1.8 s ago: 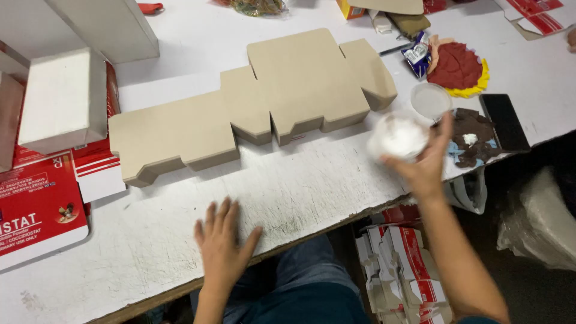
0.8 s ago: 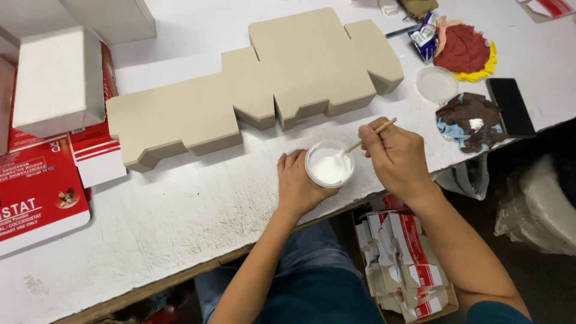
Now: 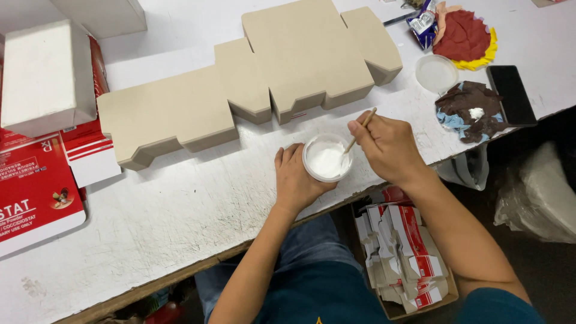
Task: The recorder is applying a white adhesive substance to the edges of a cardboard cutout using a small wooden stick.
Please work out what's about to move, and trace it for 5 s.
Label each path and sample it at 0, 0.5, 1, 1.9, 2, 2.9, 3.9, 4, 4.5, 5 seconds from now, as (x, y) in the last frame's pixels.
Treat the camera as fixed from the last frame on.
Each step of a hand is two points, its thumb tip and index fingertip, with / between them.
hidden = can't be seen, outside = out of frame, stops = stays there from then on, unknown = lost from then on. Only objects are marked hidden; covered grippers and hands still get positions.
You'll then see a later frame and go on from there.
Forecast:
thin wooden stick: (358, 133) (337, 133) (345, 136) (364, 137) (350, 143) (367, 155) (362, 163) (355, 164) stops
right hand: (352, 126)/(357, 132) (331, 125)/(333, 135) (340, 131)/(342, 137) (361, 134)/(358, 141) (347, 139)/(347, 143) (361, 154)/(356, 156) (357, 163)/(353, 163) (352, 164)/(348, 165) stops

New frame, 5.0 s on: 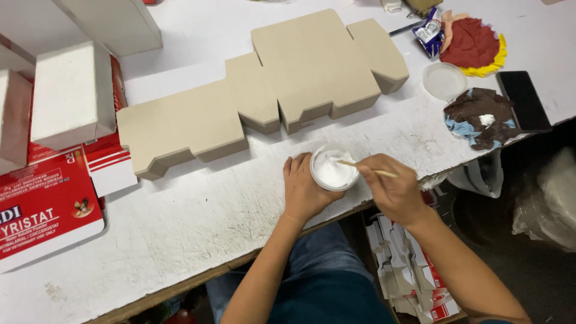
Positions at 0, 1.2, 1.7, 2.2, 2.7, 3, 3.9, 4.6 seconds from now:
thin wooden stick: (366, 168) (375, 169) (360, 168) (367, 169) (359, 171) (361, 166) (360, 144) (347, 155)
right hand: (361, 167)/(359, 168) (368, 168)/(368, 167) (357, 167)/(357, 167) (360, 167)/(359, 167) (358, 168)/(354, 170) (357, 165)/(354, 168) (358, 139)/(352, 147) (342, 151)/(340, 159)

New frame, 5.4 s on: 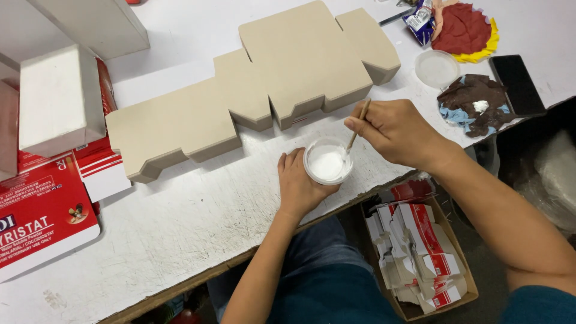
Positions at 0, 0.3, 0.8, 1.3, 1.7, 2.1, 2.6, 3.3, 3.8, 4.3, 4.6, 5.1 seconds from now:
thin wooden stick: (357, 126) (349, 123) (327, 125) (321, 147) (356, 145) (359, 124) (336, 115) (311, 137) (332, 154) (365, 127) (336, 134) (345, 138)
right hand: (349, 122)/(356, 124) (341, 116)/(348, 118) (316, 122)/(326, 125) (314, 147)/(319, 149) (347, 139)/(350, 150) (351, 117)/(359, 122) (325, 111)/(334, 113) (299, 145)/(310, 142) (326, 155)/(328, 157) (359, 124)/(363, 130) (332, 133)/(334, 135) (344, 136)/(345, 139)

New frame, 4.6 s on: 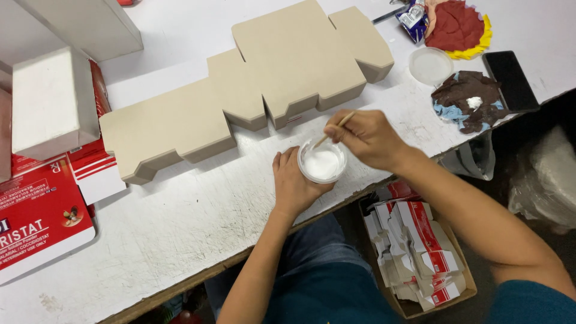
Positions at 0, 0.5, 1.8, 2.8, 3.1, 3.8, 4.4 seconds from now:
clear plastic cup of white glue: (321, 160) (321, 160) (321, 162) (326, 162) (361, 142) (451, 56) (438, 57)
thin wooden stick: (332, 131) (340, 135) (350, 121) (454, 61) stops
left hand: (335, 182)/(312, 148) (334, 183)/(309, 146) (337, 185)/(308, 144) (222, 172)/(237, 181) (223, 172)/(238, 172) (239, 178)/(236, 177) (234, 175)/(235, 178)
right hand: (328, 131)/(330, 133) (340, 134)/(341, 137) (341, 132)/(356, 89) (325, 184)/(340, 137) (353, 160)/(383, 120) (427, 72)/(483, 46) (431, 73)/(490, 49)

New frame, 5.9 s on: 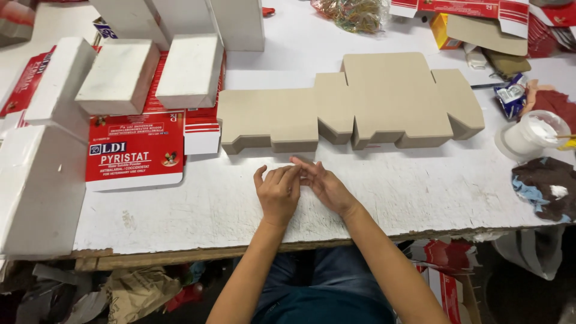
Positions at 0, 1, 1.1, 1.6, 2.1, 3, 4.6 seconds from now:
left hand: (295, 172)/(297, 166) (298, 174)/(297, 171) (296, 173)/(294, 170) (291, 173)/(288, 180) (292, 174)/(289, 175) (293, 174)/(288, 176) (362, 187)/(365, 162)
right hand: (321, 162)/(292, 161) (312, 167)/(293, 160) (314, 166)/(294, 160) (315, 165)/(294, 161) (314, 167)/(296, 161) (311, 168)/(295, 165) (400, 196)/(396, 179)

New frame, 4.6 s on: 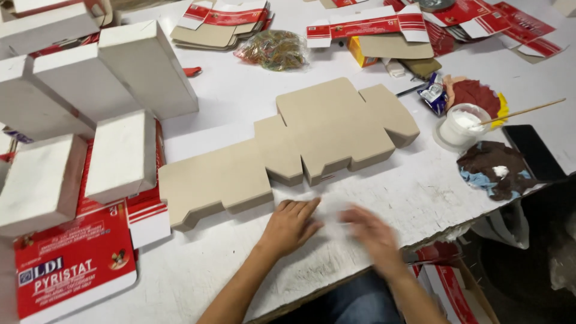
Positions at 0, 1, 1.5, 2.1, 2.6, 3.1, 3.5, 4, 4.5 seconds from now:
left hand: (320, 225)/(316, 199) (301, 221)/(303, 219) (275, 270)/(271, 271) (156, 268)/(148, 270) (138, 231)/(131, 231) (137, 224)/(128, 222) (254, 162)/(247, 154) (254, 201)/(250, 196) (263, 199)/(259, 188)

